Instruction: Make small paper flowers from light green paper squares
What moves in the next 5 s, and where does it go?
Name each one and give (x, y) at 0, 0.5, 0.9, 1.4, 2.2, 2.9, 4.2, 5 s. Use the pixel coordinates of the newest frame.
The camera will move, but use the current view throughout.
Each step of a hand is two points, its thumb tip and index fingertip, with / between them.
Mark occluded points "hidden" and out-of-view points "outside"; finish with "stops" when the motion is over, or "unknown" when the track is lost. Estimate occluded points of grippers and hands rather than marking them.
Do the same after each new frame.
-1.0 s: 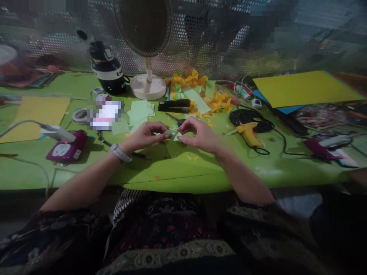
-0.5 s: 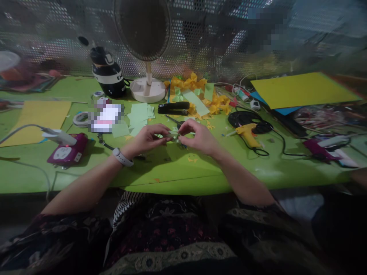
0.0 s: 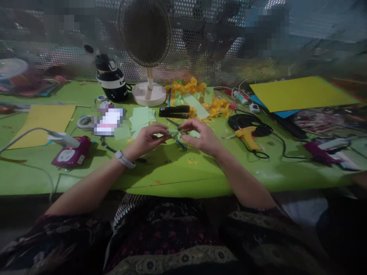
small light green paper flower: (175, 135) (174, 131) (171, 130) (169, 129) (168, 129) (173, 128) hidden hidden
left hand: (170, 138)/(170, 137) (168, 134)/(170, 133) (166, 131)/(163, 126) (166, 131)/(162, 122) (164, 128)/(161, 120) (165, 129)/(162, 118) (177, 151)/(180, 152) (172, 144)/(173, 145)
right hand: (180, 137)/(180, 130) (180, 132)/(179, 131) (180, 130)/(178, 130) (176, 133)/(174, 125) (176, 130)/(177, 127) (179, 127)/(182, 128) (143, 119)/(147, 113) (147, 115)/(150, 114)

